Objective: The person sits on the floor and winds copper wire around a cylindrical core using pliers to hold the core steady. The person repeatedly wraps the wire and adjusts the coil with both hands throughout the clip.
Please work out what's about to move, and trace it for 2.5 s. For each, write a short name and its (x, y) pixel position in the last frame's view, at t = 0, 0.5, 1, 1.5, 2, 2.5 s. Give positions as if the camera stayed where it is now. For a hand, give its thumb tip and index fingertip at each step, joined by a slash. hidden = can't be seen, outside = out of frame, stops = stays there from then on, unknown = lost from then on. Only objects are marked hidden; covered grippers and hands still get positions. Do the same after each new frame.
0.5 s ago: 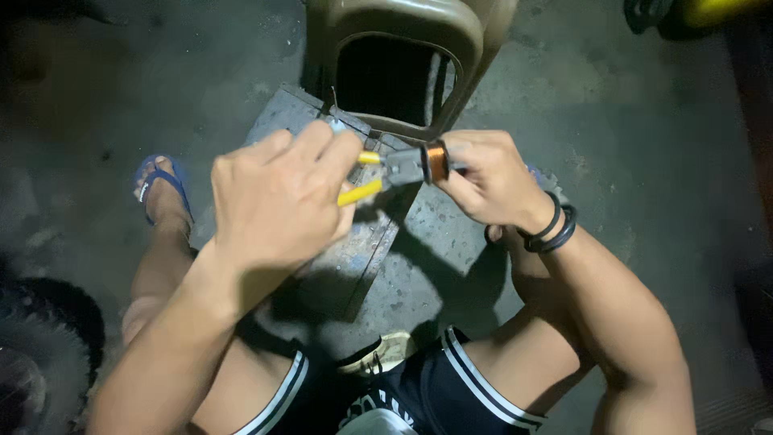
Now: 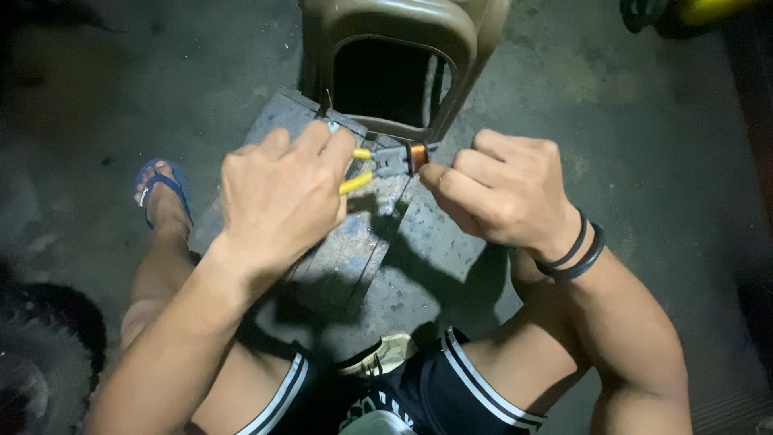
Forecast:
yellow-handled pliers: (370, 167) (382, 191) (367, 160) (387, 200) (364, 163) (382, 187)
black core wound with copper wire: (418, 158) (439, 185) (420, 150) (442, 198) (418, 154) (433, 185)
left hand: (341, 158)/(335, 155) (318, 187)/(341, 174) (325, 163)/(328, 150) (339, 194)/(351, 182) (328, 162)/(328, 146) (324, 173)/(339, 180)
right hand: (428, 175)/(445, 184) (432, 154)/(427, 162) (428, 174)/(455, 194) (436, 130)/(435, 138) (417, 193)/(418, 193) (449, 160)/(448, 172)

